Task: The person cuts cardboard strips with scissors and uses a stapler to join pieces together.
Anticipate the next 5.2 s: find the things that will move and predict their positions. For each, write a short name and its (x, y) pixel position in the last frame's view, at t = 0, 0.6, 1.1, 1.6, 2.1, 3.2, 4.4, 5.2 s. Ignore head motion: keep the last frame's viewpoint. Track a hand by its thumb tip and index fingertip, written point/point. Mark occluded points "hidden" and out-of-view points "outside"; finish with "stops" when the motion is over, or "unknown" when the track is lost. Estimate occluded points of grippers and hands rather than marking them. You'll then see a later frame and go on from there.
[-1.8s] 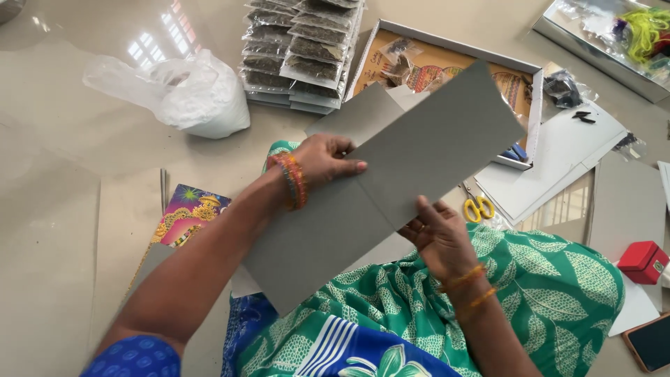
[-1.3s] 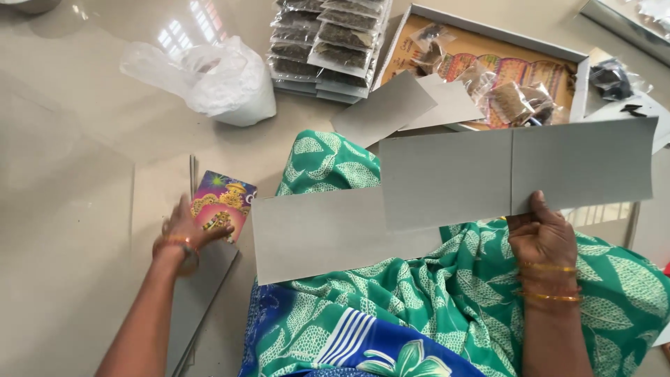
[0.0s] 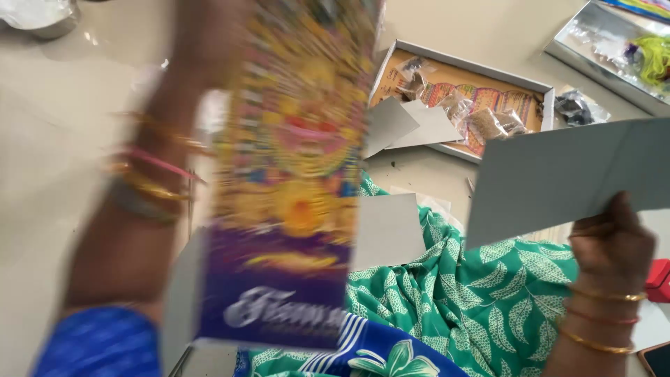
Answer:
long grey two-piece cardboard strip: (597, 178) (366, 189) (364, 177) (363, 186) (362, 185) (441, 169) (432, 182) (430, 182)
colourful deity picture card: hidden (319, 182) (332, 138) (315, 215) (316, 204) (178, 203) (195, 239) (195, 239)
right hand: (618, 194)/(613, 186) (395, 170)/(389, 170) (390, 158)/(385, 157) (386, 162)/(382, 163) (382, 168)/(381, 164) (477, 166)/(480, 159) (461, 179)/(468, 169) (465, 173)/(472, 162)

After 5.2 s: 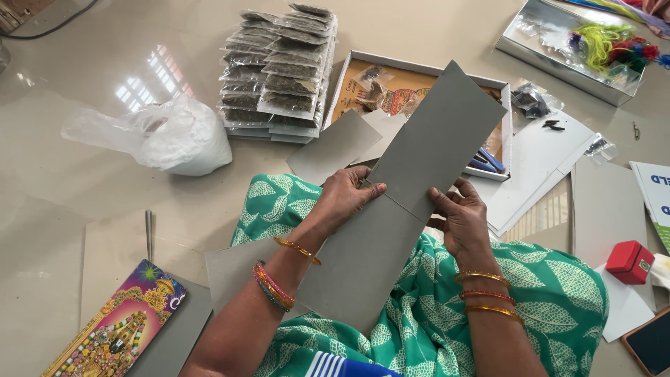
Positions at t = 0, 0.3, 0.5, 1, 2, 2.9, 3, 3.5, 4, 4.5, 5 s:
long grey two-piece cardboard strip: (400, 202) (403, 204) (405, 206) (403, 206) (404, 206) (334, 232) (332, 236) (329, 240) (331, 240) (333, 232) (339, 230)
left hand: (385, 188)/(380, 180) (387, 188)/(384, 182) (389, 190)/(386, 185) (386, 190)/(383, 186) (391, 188)/(382, 179) (323, 202)/(328, 198) (321, 206)/(327, 201) (319, 209)/(327, 202) (319, 209)/(326, 201) (317, 204)/(322, 194) (326, 202)/(333, 195)
right hand: (434, 190)/(440, 177) (440, 186)/(451, 167) (443, 183)/(457, 162) (443, 184)/(456, 168) (441, 183)/(458, 171) (572, 165)/(437, 159) (558, 163)/(425, 161) (512, 117)/(361, 127) (491, 145)/(383, 154) (425, 190)/(401, 189) (373, 222)/(372, 220)

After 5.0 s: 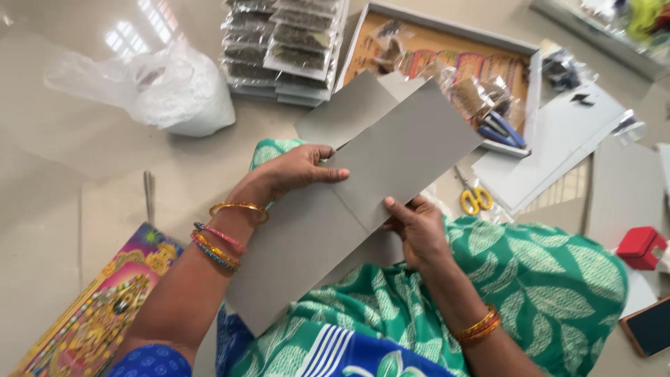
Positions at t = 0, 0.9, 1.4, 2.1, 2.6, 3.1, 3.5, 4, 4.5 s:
long grey two-piece cardboard strip: (354, 204) (351, 199) (356, 195) (351, 197) (351, 196) (354, 202) (353, 208) (356, 206) (368, 211)
blue stapler: (500, 130) (499, 123) (495, 169) (391, 243) (375, 228) (397, 231) (394, 222) (428, 196) (399, 199)
left hand: (344, 174)/(350, 168) (346, 162)/(348, 158) (348, 161)/(357, 157) (348, 166)/(353, 158) (353, 168)/(360, 158) (353, 174)/(357, 166) (347, 176)/(341, 177) (390, 179)/(377, 181) (404, 166)/(398, 140)
right hand: (390, 199)/(388, 196) (490, 143)/(510, 122) (504, 164)/(483, 147) (387, 221)/(385, 224) (376, 216)/(380, 228) (397, 201)/(388, 210) (394, 208)/(397, 224) (426, 215)/(440, 162) (410, 196)/(422, 165)

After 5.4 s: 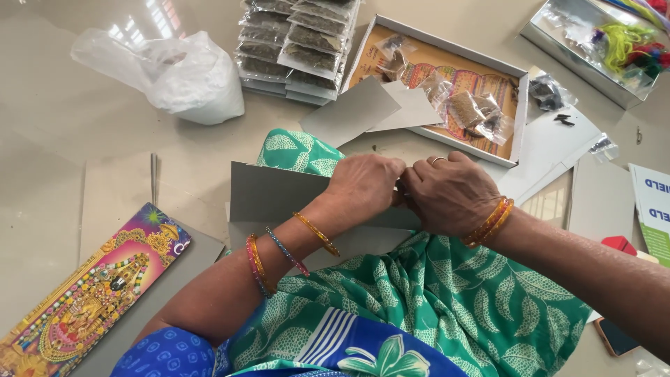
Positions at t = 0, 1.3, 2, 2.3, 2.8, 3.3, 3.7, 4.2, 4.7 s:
long grey two-piece cardboard strip: (372, 204) (387, 207) (388, 211) (383, 208) (372, 158) (479, 120) (438, 121) (513, 99) (515, 103)
blue stapler: (404, 186) (429, 181) (426, 188) (424, 188) (561, 139) (512, 186) (448, 196) (507, 182) (437, 175)
left hand: (403, 196)/(389, 175) (405, 195)/(395, 180) (416, 187)/(410, 168) (422, 191)/(409, 183) (362, 131)/(352, 121) (373, 100)/(371, 107) (350, 161)/(332, 129) (347, 170)/(326, 123) (333, 140)/(328, 138)
right hand: (403, 200)/(421, 183) (434, 196)/(442, 173) (427, 205)/(444, 177) (425, 197)/(446, 185) (538, 130)/(531, 128) (496, 169)/(494, 166) (430, 186)/(440, 192) (494, 175)/(499, 175) (428, 183)/(457, 166)

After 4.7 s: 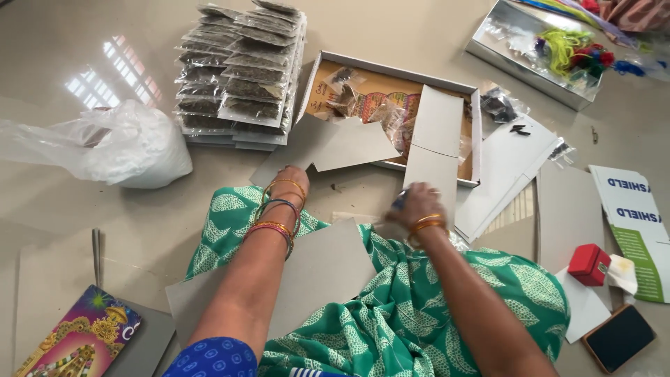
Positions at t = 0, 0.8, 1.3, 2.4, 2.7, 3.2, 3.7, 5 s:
long grey two-piece cardboard strip: (434, 150) (450, 170) stops
blue stapler: (401, 201) (503, 215) (457, 210) (454, 216) (459, 214) (461, 212) (459, 214) hidden
grey and white cardboard strip: (309, 272) (309, 272) (309, 272) (238, 270) (228, 278) (247, 286) (249, 281) (256, 289)
short grey cardboard piece: (295, 150) (326, 105) (359, 184) (428, 175) (427, 174) (418, 178) (414, 181) (521, 361)
left hand: (294, 178)/(290, 177) (300, 142)/(309, 121) (312, 197)/(335, 176) (260, 228)/(272, 207) (276, 261)/(290, 239) (319, 311)/(280, 224) (296, 269)/(297, 267) (326, 262)/(323, 217)
right hand: (393, 210)/(419, 189) (490, 208)/(493, 209) (474, 184)/(464, 193) (454, 194)/(455, 192) (453, 195)/(453, 193) (453, 192)/(454, 188) (451, 193)/(452, 187) (587, 335)/(589, 342)

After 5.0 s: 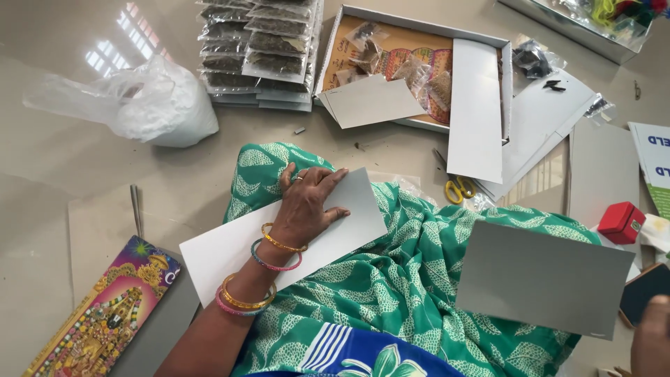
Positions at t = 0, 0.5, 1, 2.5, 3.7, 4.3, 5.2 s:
blue stapler: hidden (417, 210) (387, 217) (648, 283) (462, 258) (465, 249) (451, 247)
grey and white cardboard strip: (283, 236) (300, 238) (287, 242) (349, 232) (325, 246) (316, 245) (312, 247)
short grey cardboard piece: (542, 279) (542, 279) (542, 279) (542, 279) (452, 206) (441, 195) (437, 169)
left hand: (348, 215)/(344, 170) (355, 214)/(340, 180) (350, 208)/(349, 180) (416, 195)/(410, 186) (398, 192)/(401, 188) (395, 186)/(398, 174) (388, 173)/(393, 162)
right hand: (611, 291)/(613, 299) (384, 214)/(395, 207) (360, 224)/(362, 207) (611, 267)/(619, 269) (447, 248)/(458, 234) (451, 242)/(461, 225) (450, 218)/(434, 231)

